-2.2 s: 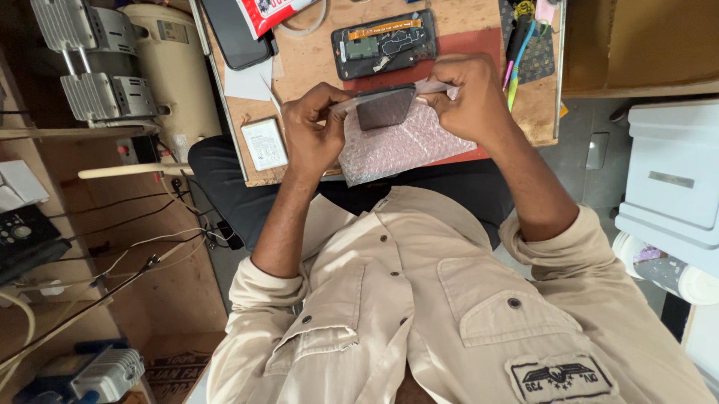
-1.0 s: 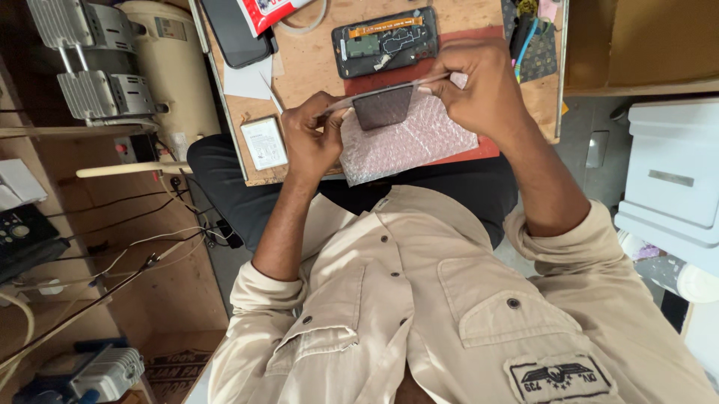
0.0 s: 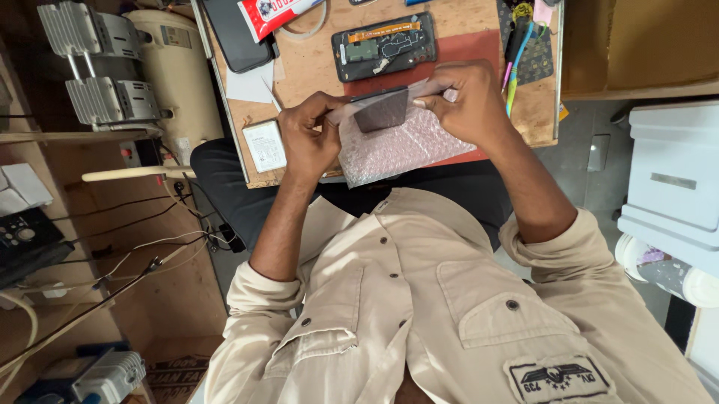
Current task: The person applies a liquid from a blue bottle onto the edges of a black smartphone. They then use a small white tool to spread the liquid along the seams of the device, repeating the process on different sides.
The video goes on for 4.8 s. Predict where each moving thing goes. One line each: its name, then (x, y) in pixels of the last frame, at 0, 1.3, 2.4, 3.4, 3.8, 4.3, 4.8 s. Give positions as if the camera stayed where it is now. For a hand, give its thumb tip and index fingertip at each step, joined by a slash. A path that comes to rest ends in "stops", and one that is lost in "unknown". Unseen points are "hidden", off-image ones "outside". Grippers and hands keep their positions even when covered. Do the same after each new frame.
black smartphone screen: (381, 110) (379, 107) (382, 107) (361, 104) (364, 104) stops
thin clear plastic sheet: (384, 95) (386, 88) (387, 86) (341, 57) (342, 63) (337, 62) (342, 59)
light blue needle-tip bottle: hidden hidden hidden hidden (432, 87) (423, 84) (449, 64)
left hand: (338, 107)/(343, 106) (345, 104)/(339, 109) (352, 102)/(344, 114) (317, 94)/(316, 104) (324, 94)/(325, 103) stops

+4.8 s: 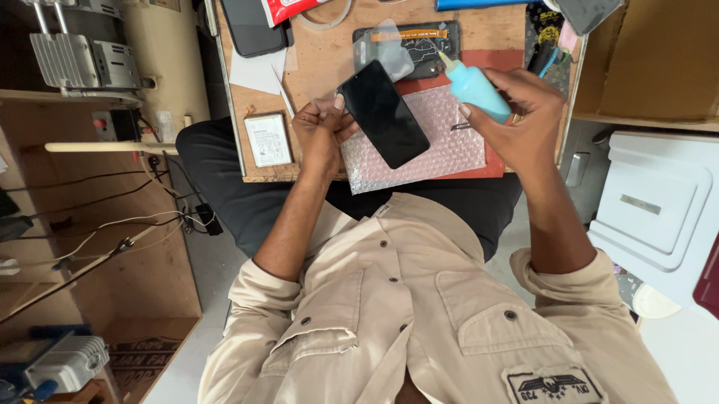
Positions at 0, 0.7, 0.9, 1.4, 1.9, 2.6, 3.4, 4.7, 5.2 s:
black smartphone screen: (384, 114) (388, 117) (390, 120) (387, 117) (388, 118) (386, 117) (386, 116) (384, 107) (406, 113)
thin clear plastic sheet: (364, 67) (368, 69) (370, 69) (369, 71) (369, 69) (370, 67) (373, 66) (373, 70) (395, 82)
light blue needle-tip bottle: (479, 93) (431, 99) (417, 106) (412, 131) (427, 119) (464, 90) (482, 88) hidden hidden
left hand: (339, 98)/(340, 109) (344, 98)/(350, 107) (343, 98)/(350, 111) (340, 98)/(351, 108) (339, 96)/(349, 108) (339, 92)/(347, 105) (340, 91)/(349, 102) (331, 89)/(339, 100) (353, 90)/(359, 99)
right hand: (464, 106)/(480, 73) (421, 114)/(427, 74) (408, 121)/(412, 83) (405, 146)/(409, 112) (417, 135)/(425, 98) (455, 102)/(463, 72) (470, 100)/(483, 68) (460, 12)/(451, 1) (448, 95)/(445, 80)

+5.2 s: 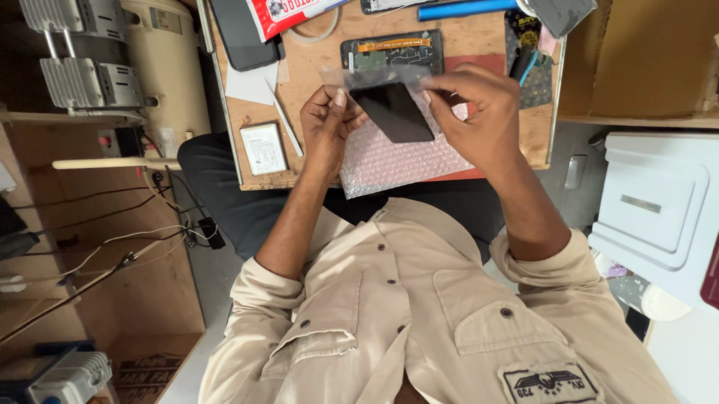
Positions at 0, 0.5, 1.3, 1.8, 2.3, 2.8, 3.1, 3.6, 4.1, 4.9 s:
black smartphone screen: (392, 112) (404, 121) (401, 121) (407, 122) (399, 125) stops
thin clear plastic sheet: (380, 82) (404, 111) (402, 120) (406, 125) (404, 118) (399, 123) (396, 123) (397, 119) stops
left hand: (340, 92)/(347, 101) (371, 115)/(371, 114) (363, 122)/(365, 121) (367, 123)/(370, 122) (364, 122)/(366, 119) (362, 126)/(361, 130) (354, 130)/(363, 128) (358, 123)/(363, 119) stops
right hand: (431, 93)/(426, 77) (449, 119)/(452, 110) (441, 119)/(442, 114) (443, 126)/(449, 124) (441, 126)/(441, 118) (445, 124)/(443, 118) (442, 122)/(440, 114) (435, 123)/(441, 121) (435, 124)/(441, 123) (437, 121)/(438, 112)

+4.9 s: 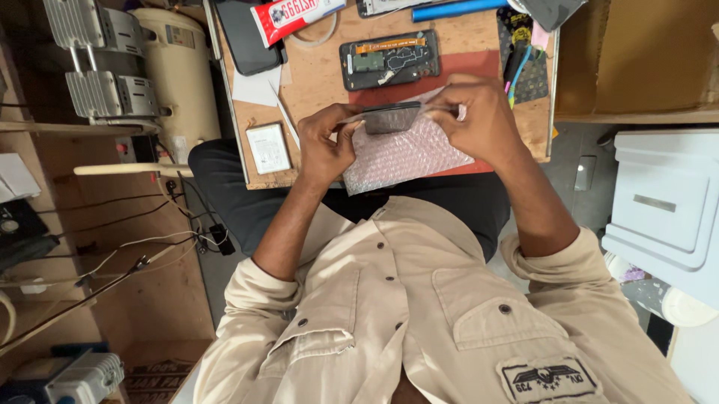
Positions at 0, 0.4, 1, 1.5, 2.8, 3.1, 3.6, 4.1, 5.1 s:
right hand: (431, 115)/(431, 106) (434, 112)/(431, 105) (434, 117)/(441, 112) (429, 120)/(436, 119) (428, 112)/(430, 103) (427, 111)/(434, 106) (430, 116)/(438, 113) (430, 116)/(439, 111) (427, 115)/(431, 106)

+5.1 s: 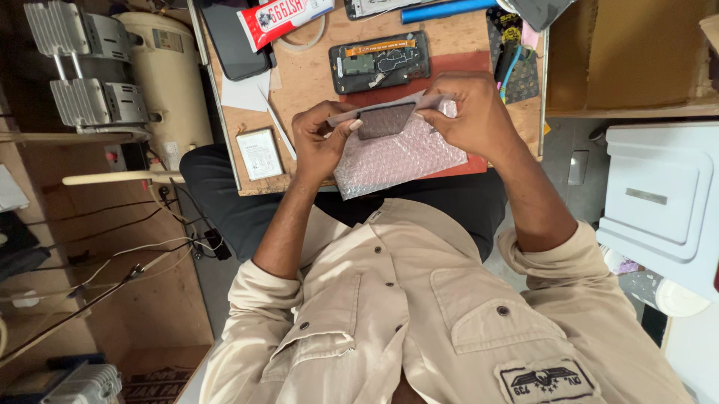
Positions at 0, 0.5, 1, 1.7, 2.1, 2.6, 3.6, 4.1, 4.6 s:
black smartphone screen: (385, 120) (346, 109) (351, 112) (363, 116) (365, 117) (365, 114) (361, 108) (363, 110) (367, 110)
thin clear plastic sheet: (384, 107) (329, 88) (347, 91) (346, 77) (341, 77) stops
light blue needle-tip bottle: hidden hidden outside (440, 106) (435, 108) (448, 98) (386, 137) (410, 124) (420, 104)
left hand: (358, 121)/(353, 119) (309, 116)/(306, 122) (328, 121)/(315, 124) (326, 108)/(323, 116) (329, 108)/(328, 106) (326, 109)/(326, 109) (322, 106)/(331, 108) stops

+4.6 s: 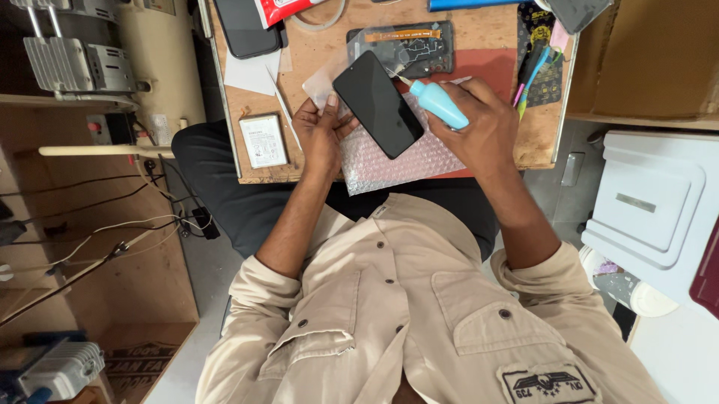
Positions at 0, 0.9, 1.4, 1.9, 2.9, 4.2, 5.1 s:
black smartphone screen: (379, 104) (381, 107) (381, 114) (372, 113) (384, 115) (418, 141) (419, 141)
thin clear plastic sheet: (355, 62) (356, 62) (360, 70) (357, 71) (376, 70) (415, 135) (416, 135)
light blue needle-tip bottle: (440, 105) (481, 74) (462, 37) outside (508, 15) (537, 128) (541, 136)
left hand: (332, 95)/(339, 98) (331, 94)/(340, 94) (331, 97)/(338, 98) (331, 95)/(332, 96) (351, 93)/(346, 76) (390, 158)/(400, 154) (382, 157)/(401, 153)
right hand: (430, 110)/(442, 83) (467, 86)/(479, 59) unknown

